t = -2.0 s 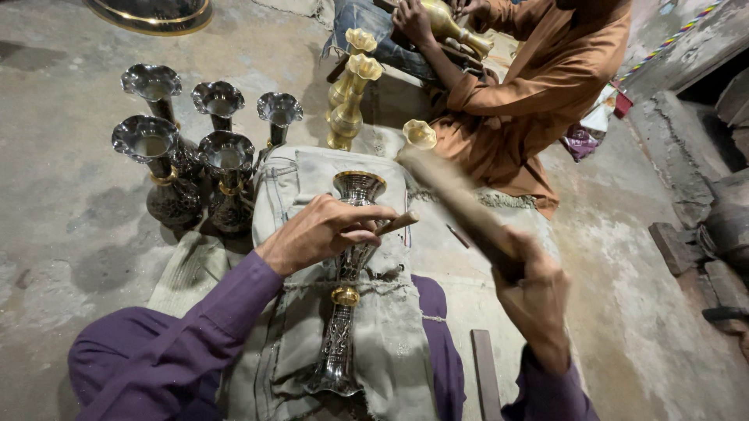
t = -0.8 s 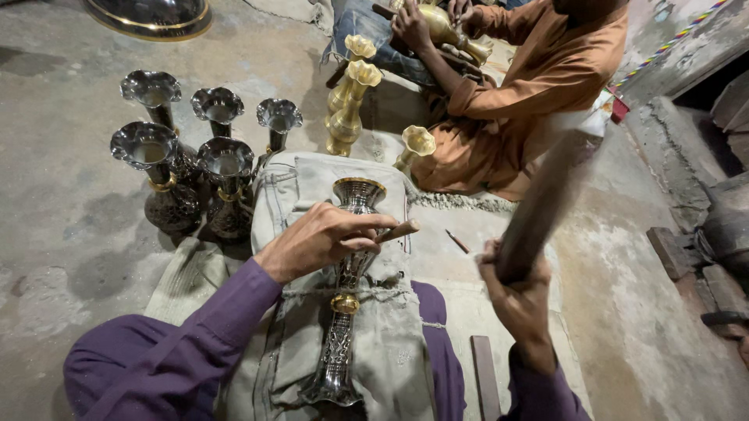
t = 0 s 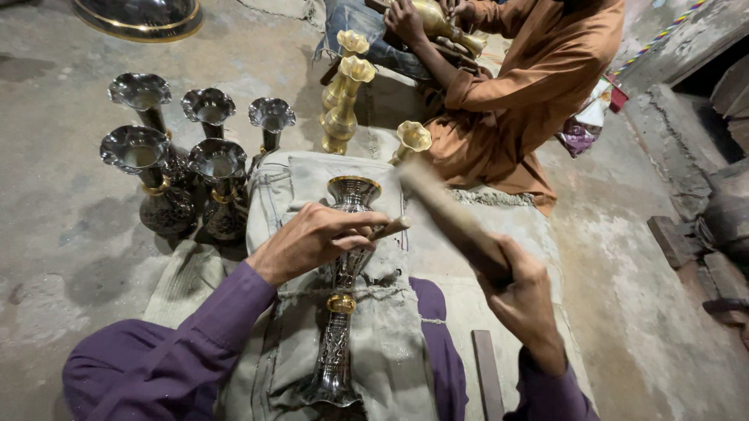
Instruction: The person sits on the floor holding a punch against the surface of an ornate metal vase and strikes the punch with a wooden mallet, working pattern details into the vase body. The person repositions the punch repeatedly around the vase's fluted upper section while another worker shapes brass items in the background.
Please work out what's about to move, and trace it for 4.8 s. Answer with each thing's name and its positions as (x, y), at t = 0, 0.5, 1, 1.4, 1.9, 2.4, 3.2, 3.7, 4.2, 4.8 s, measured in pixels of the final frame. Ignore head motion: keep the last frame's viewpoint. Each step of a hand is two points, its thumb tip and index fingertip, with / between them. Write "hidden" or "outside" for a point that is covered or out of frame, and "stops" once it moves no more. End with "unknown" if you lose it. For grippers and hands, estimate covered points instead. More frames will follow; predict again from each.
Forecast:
wooden mallet stick: (459, 226) (456, 227) (467, 233) (459, 233) (469, 239) (531, 228) (534, 236) (538, 243) (515, 248) (530, 257)
right hand: (481, 269)/(485, 235) (503, 253)/(497, 222) (503, 269)/(497, 227) (498, 263)/(493, 228) (498, 265)/(492, 233) (501, 265)/(519, 239) (507, 267)/(521, 244) (511, 266)/(529, 245) (510, 271)/(524, 240) (500, 276)/(508, 252)

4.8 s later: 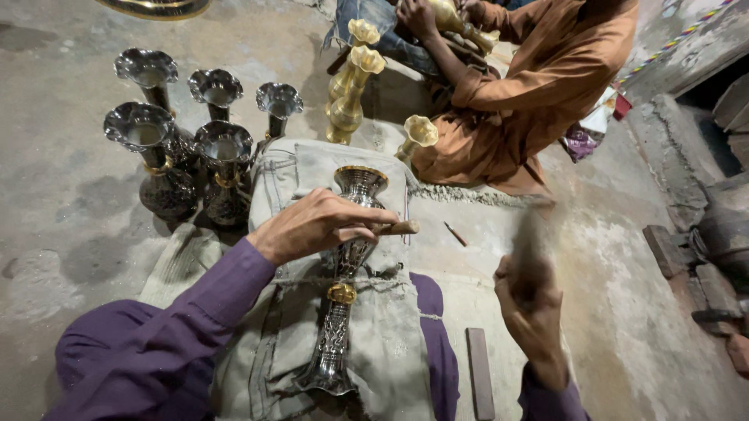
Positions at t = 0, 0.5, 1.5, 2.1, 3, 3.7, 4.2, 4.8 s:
wooden mallet stick: (530, 257) (544, 246) (499, 252) (474, 263) (445, 220) (447, 171) (462, 165) (460, 163)
metal punch: (391, 229) (390, 229) (389, 228) (389, 229) (355, 201) stops
left hand: (372, 241)/(398, 215) (371, 240)/(397, 214) (369, 240)/(397, 215) (369, 239)/(396, 215) (356, 220)/(353, 184) (356, 222)/(345, 186) stops
right hand: (498, 275)/(508, 252) (500, 273)/(524, 243) (510, 282)/(524, 252) (508, 285)/(508, 264) (472, 261)/(477, 215) (504, 209)/(482, 145) (516, 185)/(492, 133) (512, 192)/(494, 140)

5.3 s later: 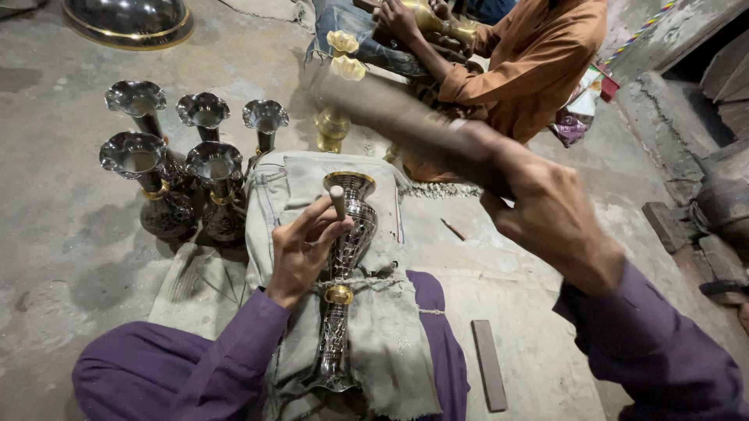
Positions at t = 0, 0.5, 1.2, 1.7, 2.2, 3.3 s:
wooden mallet stick: (433, 138) (428, 157) (418, 156) (445, 173) (439, 184) (460, 197)
metal punch: (339, 206) (335, 207) (330, 213) (325, 211) (326, 215) (328, 219)
right hand: (478, 177)/(456, 131) (477, 171)/(451, 130) (471, 188)/(451, 129) (469, 170)/(432, 142) (476, 186)/(436, 151) (477, 201)/(442, 163)

